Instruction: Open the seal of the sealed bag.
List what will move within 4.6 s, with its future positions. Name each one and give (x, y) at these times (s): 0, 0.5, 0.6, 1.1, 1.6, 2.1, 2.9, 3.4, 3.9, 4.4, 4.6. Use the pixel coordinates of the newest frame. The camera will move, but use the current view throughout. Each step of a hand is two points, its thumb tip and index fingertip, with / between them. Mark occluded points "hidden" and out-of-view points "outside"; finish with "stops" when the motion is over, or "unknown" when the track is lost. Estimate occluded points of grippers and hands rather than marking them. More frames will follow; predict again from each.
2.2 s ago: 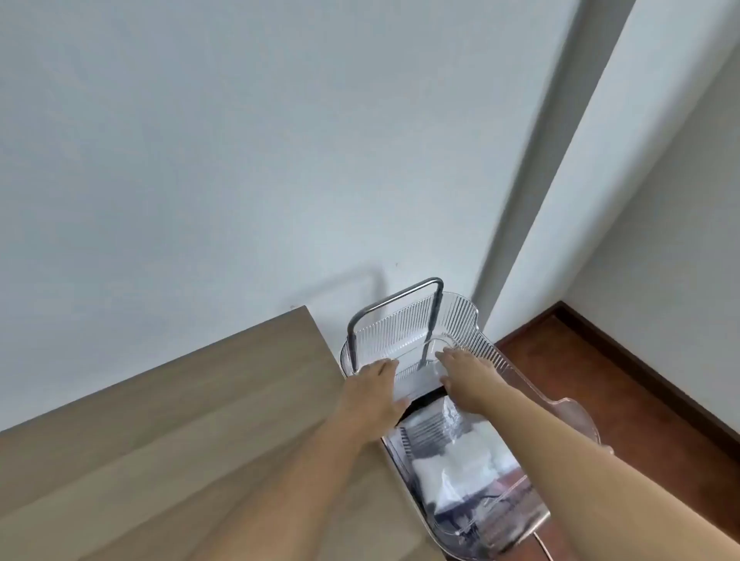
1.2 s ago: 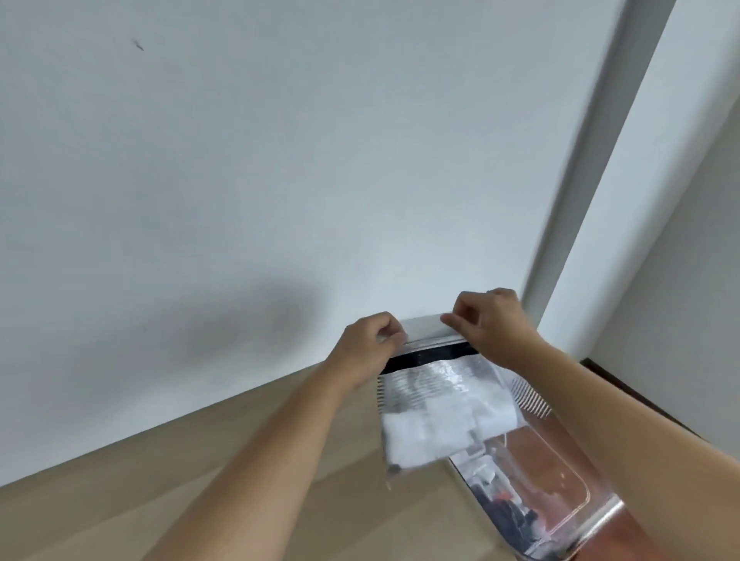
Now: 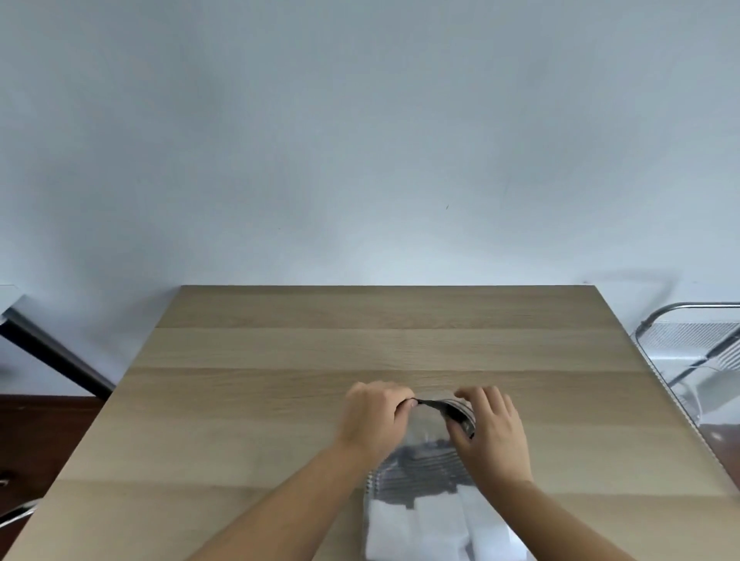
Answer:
clear zip bag with black stripes: (430, 492) (451, 495) (459, 491) (483, 461) (502, 458) (488, 424) (514, 419) (524, 414) (497, 416) (507, 412) (515, 423)
left hand: (413, 395)/(415, 403) (420, 398)/(425, 416) (439, 401)/(443, 416) (454, 377)/(469, 395) (435, 369)/(441, 385) (468, 350)/(472, 366) (466, 331)/(472, 340) (450, 335)/(452, 349) (460, 331)/(468, 349) (431, 341)/(443, 359) (454, 351)/(458, 351)
right hand: (448, 424)/(457, 404) (462, 389)/(463, 411) (460, 383)/(469, 407) (478, 366)/(472, 360) (482, 351)/(489, 371) (485, 355)/(486, 340) (478, 320)/(475, 336) (499, 324)/(500, 328) (499, 332)/(488, 325) (506, 316)/(501, 318) (493, 319)/(493, 328)

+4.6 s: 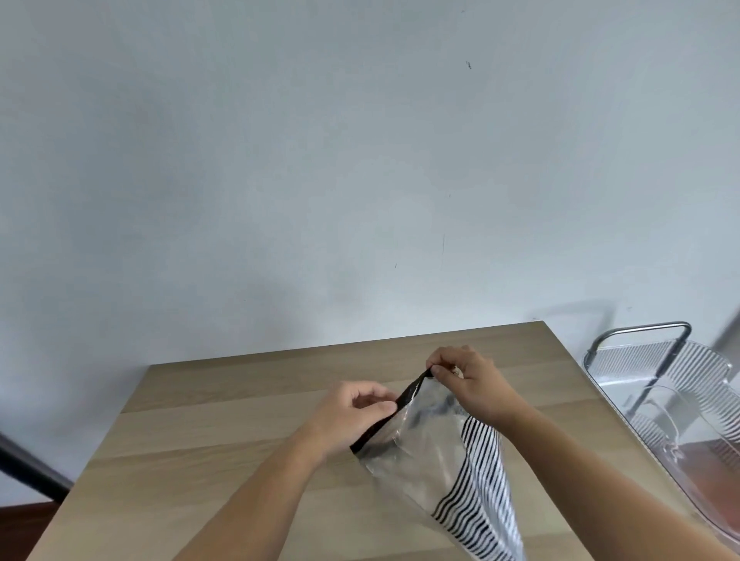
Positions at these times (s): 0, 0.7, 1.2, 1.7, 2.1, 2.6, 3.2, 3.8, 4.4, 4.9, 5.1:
clear zip bag with black stripes: (445, 465) (443, 447) (447, 466) (434, 475) (466, 454) (465, 455) (430, 454) (430, 441) (426, 429) (417, 406) (404, 411)
left hand: (398, 403)/(402, 402) (401, 382)/(407, 399) (384, 393)/(384, 407) (430, 391)/(430, 410) (406, 398)/(407, 413) (419, 384)/(425, 398) (442, 407)/(414, 382) (415, 395)/(411, 397) (413, 408)/(383, 373) (410, 417)/(406, 419) (385, 393)/(386, 397)
right hand: (431, 367)/(429, 376) (448, 371)/(438, 357) (435, 377)/(424, 382) (443, 398)/(432, 387) (440, 383)/(432, 388) (434, 376)/(435, 389) (437, 351)/(444, 374) (438, 327)/(443, 352) (442, 364)/(443, 372) (432, 349)/(430, 365) (427, 397)/(431, 383)

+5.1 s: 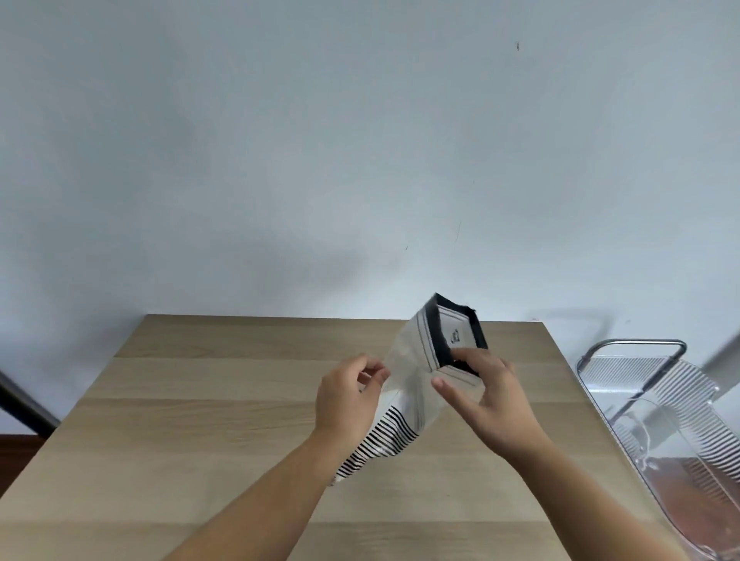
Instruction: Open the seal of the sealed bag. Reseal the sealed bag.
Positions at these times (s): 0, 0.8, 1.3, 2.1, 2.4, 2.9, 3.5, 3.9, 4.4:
clear zip bag with black stripes: (405, 387) (426, 409) (451, 429) (442, 468) (433, 462) (427, 448) (408, 444) (394, 438) (382, 437)
left hand: (386, 369)/(387, 373) (393, 394)/(398, 396) (404, 383)/(414, 385) (388, 374)/(394, 368) (387, 369)/(386, 377) (389, 367)/(389, 372) (385, 370)/(384, 366) (366, 365)/(363, 363) (346, 371)/(343, 368)
right hand: (432, 377)/(435, 364) (448, 328)/(435, 335) (420, 343)/(454, 358) (393, 380)/(397, 384) (389, 376)/(389, 382) (390, 382)/(405, 387) (387, 391)/(407, 396) (395, 392)/(414, 392) (401, 403)/(408, 394)

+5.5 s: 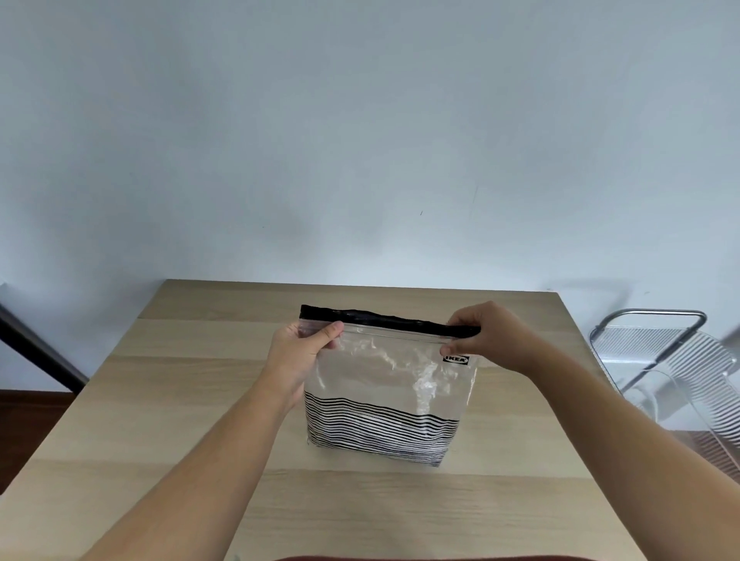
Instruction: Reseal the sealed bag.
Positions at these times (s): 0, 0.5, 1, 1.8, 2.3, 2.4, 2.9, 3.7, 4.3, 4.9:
clear zip bag with black stripes: (385, 387) (384, 391) (386, 394) (413, 403) (406, 404) (407, 403) (426, 412) (422, 411) (402, 398) (431, 414)
left hand: (342, 327)/(340, 325) (340, 328)/(336, 326) (339, 329)/(338, 327) (359, 331)/(363, 337) (333, 331)/(345, 325) (337, 329)/(345, 323) (363, 335)/(365, 337) (360, 330)/(363, 332) (328, 325)/(331, 325) (371, 344)/(372, 335)
right hand: (437, 352)/(449, 348) (454, 352)/(470, 356) (455, 343)/(469, 353) (373, 352)/(381, 344) (476, 347)/(481, 349) (477, 348)/(483, 349) (382, 350)/(384, 350) (399, 351)/(408, 343) (456, 347)/(471, 357) (400, 353)/(409, 355)

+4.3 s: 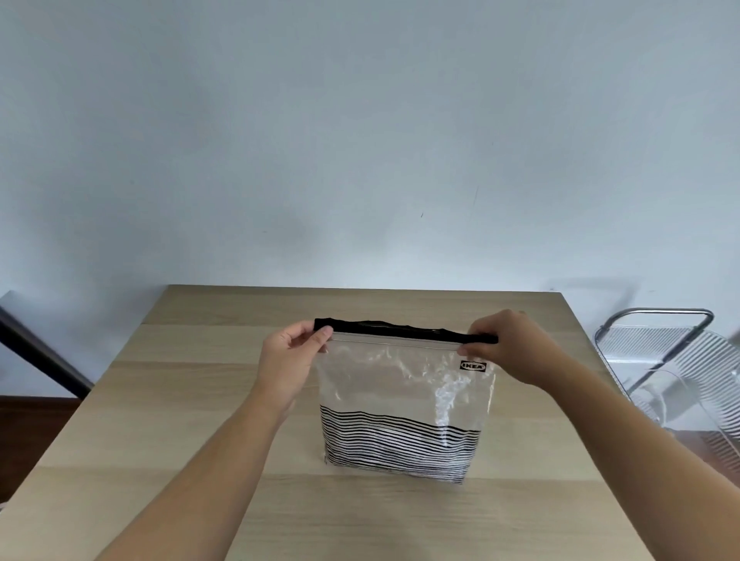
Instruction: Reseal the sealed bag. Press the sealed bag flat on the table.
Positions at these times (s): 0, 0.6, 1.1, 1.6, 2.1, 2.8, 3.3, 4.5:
clear zip bag with black stripes: (405, 401) (434, 418) (406, 405) (400, 428) stops
left hand: (329, 329)/(332, 329) (373, 347)/(374, 339) (343, 356)/(349, 367) (346, 411)/(344, 420) (392, 411)/(380, 377) (387, 408)/(379, 377) (386, 409)/(380, 378) (376, 389)/(368, 358)
right hand: (458, 350)/(474, 360) (401, 356)/(411, 358) (473, 375)/(469, 373) (446, 413)/(450, 423) (398, 412)/(404, 380) (402, 412)/(409, 376) (399, 413)/(407, 380) (402, 381)/(405, 352)

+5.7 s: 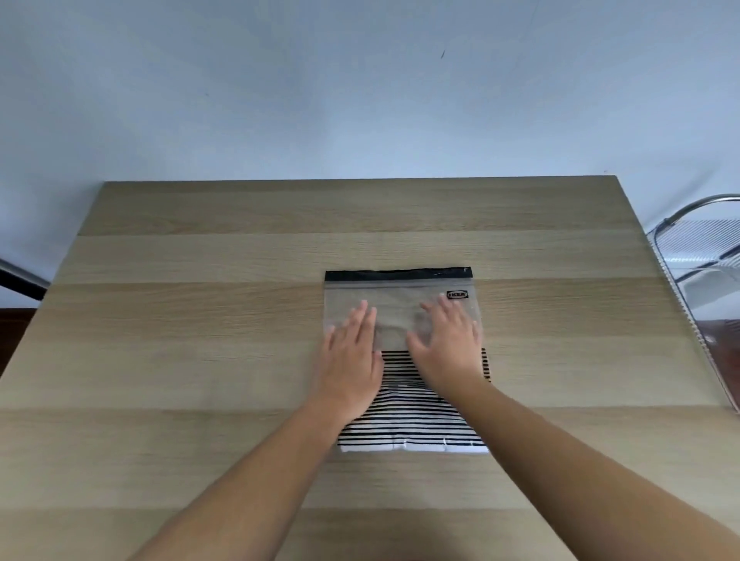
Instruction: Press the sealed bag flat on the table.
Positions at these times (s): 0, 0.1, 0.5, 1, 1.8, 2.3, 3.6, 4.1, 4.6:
left hand: (378, 347)/(370, 305) (378, 358)/(371, 315) (366, 360)/(362, 319) (346, 320)/(332, 282) (370, 319)/(355, 279) (368, 321)/(348, 279) (390, 311)/(380, 274) (369, 314)/(340, 273) (397, 355)/(382, 308)
right hand: (408, 330)/(422, 296) (398, 354)/(407, 310) (413, 356)/(417, 312) (458, 308)/(454, 287) (418, 319)/(419, 282) (438, 308)/(446, 271) (399, 305)/(400, 272) (456, 305)/(469, 270) (406, 345)/(409, 304)

